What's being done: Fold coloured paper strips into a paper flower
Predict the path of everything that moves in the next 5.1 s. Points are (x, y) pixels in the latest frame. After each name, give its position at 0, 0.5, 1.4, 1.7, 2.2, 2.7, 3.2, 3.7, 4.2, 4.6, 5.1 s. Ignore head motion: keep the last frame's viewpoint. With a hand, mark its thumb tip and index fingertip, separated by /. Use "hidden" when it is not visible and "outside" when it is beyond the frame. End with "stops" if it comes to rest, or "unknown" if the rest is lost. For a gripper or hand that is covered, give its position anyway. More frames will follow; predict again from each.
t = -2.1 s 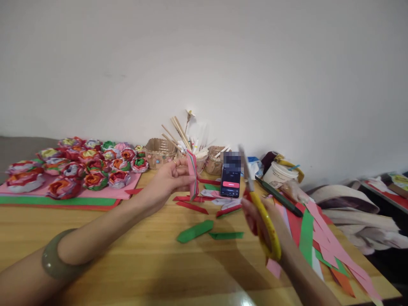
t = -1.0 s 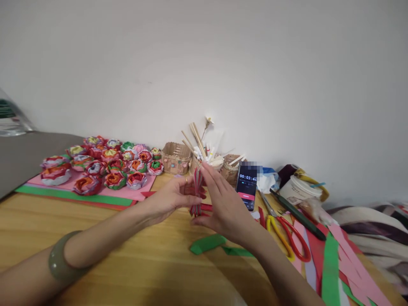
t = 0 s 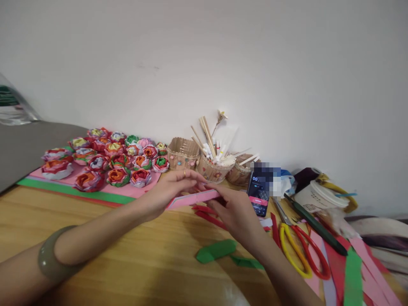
pink folded paper strip bundle (flower): (194, 199) (199, 202) (200, 210) (199, 212) (205, 201) (206, 196) (202, 198) (207, 190) (202, 187) (201, 197) (200, 193)
left hand: (201, 181)/(208, 185) (204, 196)/(203, 197) (204, 200)/(199, 200) (202, 203)/(198, 203) (207, 202)/(213, 200) (209, 196)/(213, 198) (209, 203)/(212, 196) (211, 193)/(213, 188) (208, 193)/(208, 177) (209, 201)/(204, 191) (212, 198)/(201, 191)
right hand: (209, 199)/(197, 190) (210, 199)/(204, 192) (215, 206)/(210, 199) (213, 206)/(208, 200) (215, 191)/(213, 198) (219, 187)/(214, 189) (215, 196)/(209, 186) (216, 189)/(219, 171) (198, 207)/(213, 161) (209, 199)/(205, 185) (206, 198)/(202, 190)

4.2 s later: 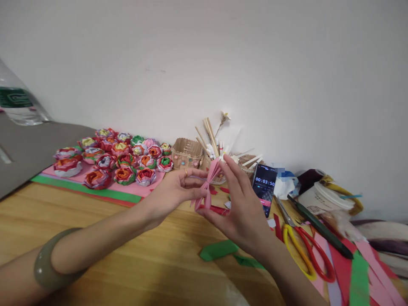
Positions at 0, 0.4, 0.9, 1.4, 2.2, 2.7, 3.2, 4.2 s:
pink folded paper strip bundle (flower): (207, 185) (205, 195) (204, 191) (205, 192) (210, 194) (212, 189) (208, 192) (206, 191)
left hand: (212, 191)/(213, 176) (214, 199)/(208, 190) (216, 196)/(206, 189) (217, 195)/(204, 187) (216, 230)/(223, 159) (206, 210)/(223, 169) (204, 191)/(207, 190) (203, 189)/(202, 188)
right hand: (203, 204)/(218, 160) (213, 197)/(210, 184) (211, 196)/(206, 189) (212, 193)/(206, 190) (219, 195)/(211, 195) (219, 189)/(215, 187) (214, 194)/(206, 190) (209, 194)/(205, 193)

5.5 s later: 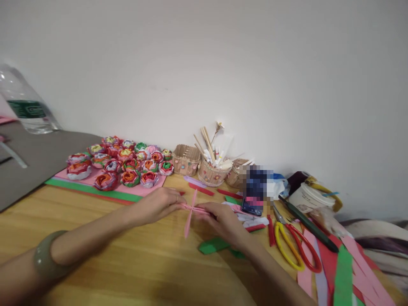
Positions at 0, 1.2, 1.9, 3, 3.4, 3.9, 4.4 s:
pink folded paper strip bundle (flower): (192, 209) (174, 218) (175, 218) (180, 202) (186, 199) stops
left hand: (185, 205)/(186, 209) (173, 218)/(174, 221) (170, 215)/(168, 218) unknown
right hand: (198, 216)/(196, 212) (179, 224)/(178, 222) (181, 219)/(182, 220) (185, 202)/(185, 198) (189, 192)/(187, 192) (189, 197)/(188, 197) (189, 198)/(191, 199)

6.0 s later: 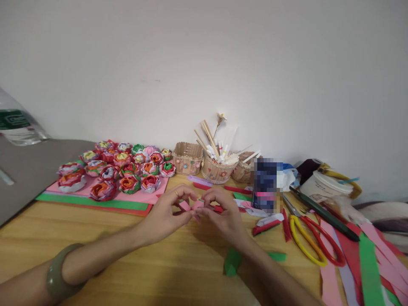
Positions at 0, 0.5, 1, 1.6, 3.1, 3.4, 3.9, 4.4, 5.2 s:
pink folded paper strip bundle (flower): (196, 207) (196, 209) (196, 210) (193, 219) (192, 226) (192, 222) (192, 217) stops
left hand: (197, 208)/(196, 203) (194, 205)/(196, 207) (192, 207)/(195, 210) (191, 215)/(191, 214) (196, 218)/(193, 213) (197, 213)/(194, 210) (194, 207)/(192, 210) (197, 207)/(193, 208) (190, 208)/(189, 213)
right hand: (196, 206)/(205, 211) (195, 207)/(205, 211) (194, 211)/(203, 215) (192, 218)/(202, 222) (195, 216)/(201, 212) (195, 212)/(201, 210) (198, 207)/(199, 213) (198, 204)/(197, 209) (196, 211)/(196, 215)

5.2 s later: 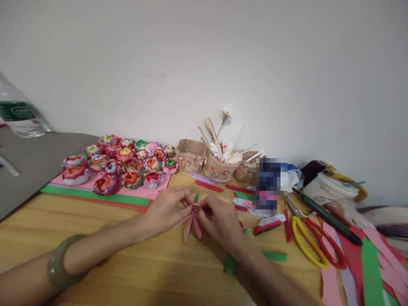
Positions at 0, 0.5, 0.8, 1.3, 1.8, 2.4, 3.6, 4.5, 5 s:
pink folded paper strip bundle (flower): (194, 213) (195, 210) (194, 195) (195, 199) (194, 198) (199, 200) (199, 203) (198, 208) (195, 215)
left hand: (193, 205)/(191, 210) (197, 199)/(198, 191) (192, 193)/(195, 192) (190, 195)/(195, 196) (186, 192)/(191, 193) (191, 195)/(190, 194) (193, 204)/(197, 201) (196, 206)/(196, 206) (199, 207)/(192, 205)
right hand: (199, 208)/(198, 212) (202, 206)/(198, 204) (204, 207)/(198, 194) (200, 199)/(197, 198) (201, 198)/(198, 199) (210, 190)/(206, 187) (202, 205)/(201, 203) (200, 207)/(205, 214) (196, 207)/(202, 210)

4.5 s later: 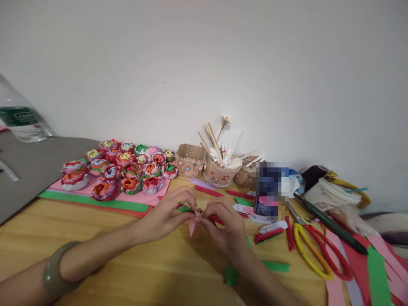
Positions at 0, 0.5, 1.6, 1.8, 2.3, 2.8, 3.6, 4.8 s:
pink folded paper strip bundle (flower): (196, 216) (194, 223) (193, 219) (192, 220) (194, 217) (193, 206) (191, 208) (197, 212)
left hand: (194, 213)/(194, 214) (198, 214)/(191, 212) (196, 209)/(192, 208) (195, 211)/(193, 212) (195, 203)/(199, 201) (192, 198)/(194, 202) (188, 193)/(187, 197) (198, 214)/(191, 207)
right hand: (198, 214)/(204, 222) (194, 214)/(200, 218) (196, 211)/(195, 215) (197, 213)/(196, 218) (205, 211)/(198, 212) (199, 204)/(200, 214) (201, 207)/(204, 219) (199, 211)/(202, 210)

